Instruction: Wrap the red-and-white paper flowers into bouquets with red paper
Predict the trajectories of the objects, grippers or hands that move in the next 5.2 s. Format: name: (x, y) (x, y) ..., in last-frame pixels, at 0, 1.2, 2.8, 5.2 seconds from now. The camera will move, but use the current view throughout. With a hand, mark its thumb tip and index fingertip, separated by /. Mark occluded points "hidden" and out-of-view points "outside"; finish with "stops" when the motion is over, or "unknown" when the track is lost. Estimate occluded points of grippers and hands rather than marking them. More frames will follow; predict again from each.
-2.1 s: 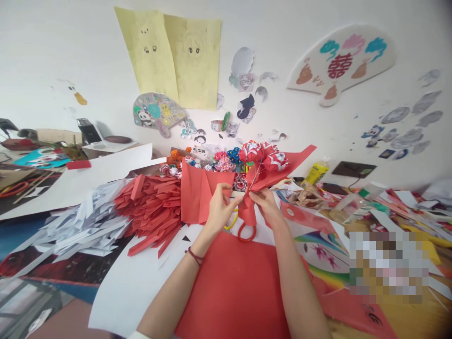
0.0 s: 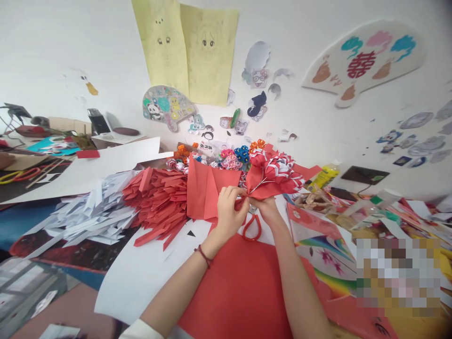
red-and-white paper flower bouquet in red paper: (270, 176) (271, 175) (271, 178) (249, 177)
left hand: (246, 199)/(247, 198) (246, 196)/(246, 197) (246, 196)/(246, 196) (241, 190)/(238, 192)

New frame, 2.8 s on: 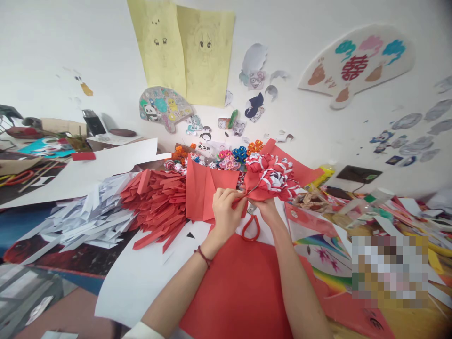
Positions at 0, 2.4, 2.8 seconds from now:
red-and-white paper flower bouquet in red paper: (270, 179) (248, 178) (245, 178)
left hand: (245, 197)/(245, 198) (241, 191)/(237, 193) (240, 191)/(235, 197)
right hand: (248, 198)/(248, 190) (248, 193)/(249, 198) (247, 193)/(250, 199)

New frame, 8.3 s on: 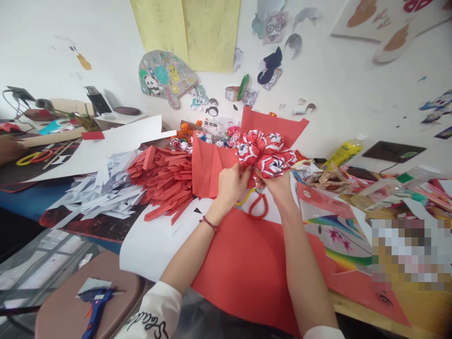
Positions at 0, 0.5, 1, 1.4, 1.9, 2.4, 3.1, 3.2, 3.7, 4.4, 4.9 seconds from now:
red-and-white paper flower bouquet in red paper: (263, 153) (264, 152) (267, 151) (270, 152) (272, 146) (260, 150) (259, 150) (259, 150) (255, 151) stops
left hand: (249, 168)/(245, 174) (247, 169)/(244, 173) (249, 165)/(245, 167) (256, 174)/(249, 174) (246, 162)/(244, 162) (242, 162)/(236, 168) (245, 166)/(240, 174) (247, 165)/(241, 172) (245, 170)/(238, 173) stops

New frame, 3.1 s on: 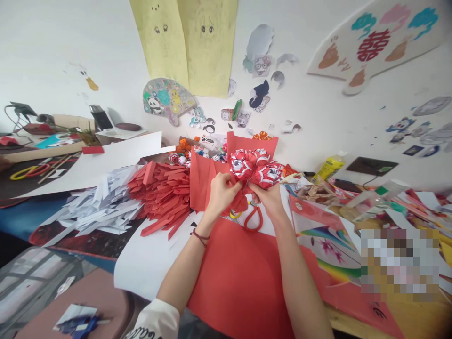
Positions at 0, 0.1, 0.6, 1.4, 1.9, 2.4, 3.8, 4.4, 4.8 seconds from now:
red-and-white paper flower bouquet in red paper: (252, 167) (252, 166) (248, 167) (248, 169) (249, 170) (248, 170) (233, 164) (236, 158) (234, 161)
right hand: (250, 183)/(255, 190) (251, 183)/(256, 191) (250, 187)/(253, 191) (249, 188)/(252, 191) (249, 189)/(252, 192) (249, 189)/(252, 191) (235, 192)/(238, 186) (246, 185)/(247, 192) (248, 187)/(247, 193)

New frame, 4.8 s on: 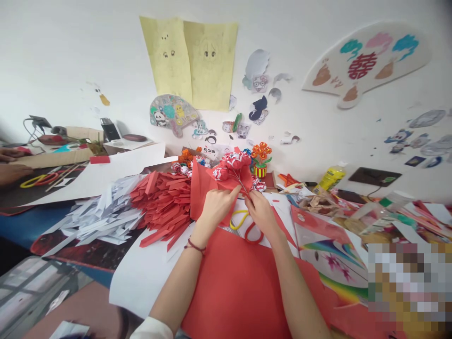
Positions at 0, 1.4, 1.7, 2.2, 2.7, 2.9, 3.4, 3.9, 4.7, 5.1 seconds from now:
red-and-white paper flower bouquet in red paper: (234, 171) (227, 175) (226, 176) (228, 175) (231, 173) (231, 173) (228, 173) (235, 167) (259, 160) (240, 168)
left hand: (230, 197)/(239, 187) (232, 198)/(237, 193) (232, 198)/(238, 194) (231, 197)/(234, 190) (239, 197)/(236, 186) (240, 196)/(236, 186) (238, 192)/(236, 189) (241, 195)/(241, 183) (247, 197)/(246, 192) (241, 186)/(237, 193)
right hand: (248, 197)/(247, 203) (246, 199)/(243, 203) (246, 200)/(243, 203) (249, 198)/(245, 201) (250, 199)/(246, 197) (250, 199)/(245, 194) (248, 199)/(244, 194) (252, 195)/(249, 196) (255, 192)/(250, 193) (249, 198)/(245, 192)

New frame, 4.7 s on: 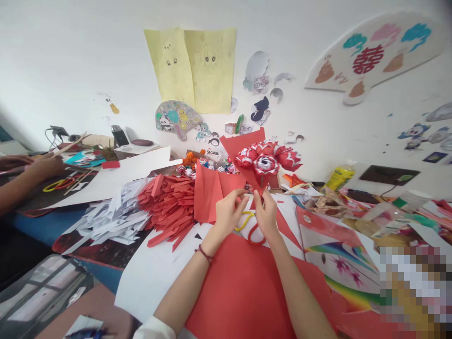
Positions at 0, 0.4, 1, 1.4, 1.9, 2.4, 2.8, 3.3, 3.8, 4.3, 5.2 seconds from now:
red-and-white paper flower bouquet in red paper: (260, 161) (241, 170) (237, 169) (237, 169) (232, 172) (230, 173) (229, 173) (248, 167) (283, 167) (262, 166) (249, 166)
left hand: (248, 198)/(247, 194) (242, 187)/(238, 194) (237, 185)/(235, 196) (238, 189)/(234, 190) (231, 194)/(239, 191) (230, 195)/(235, 194) (232, 197)/(235, 198) (235, 202)/(241, 197) (260, 200)/(260, 189) (257, 197)/(256, 191) (244, 197)/(245, 197)
right hand: (257, 193)/(252, 194) (251, 200)/(247, 194) (249, 200)/(245, 198) (246, 199)/(243, 206) (247, 201)/(242, 202) (246, 201)/(241, 201) (246, 201)/(242, 200) (255, 196)/(253, 199) (255, 195)/(259, 188) (246, 203)/(249, 187) (261, 186)/(261, 184)

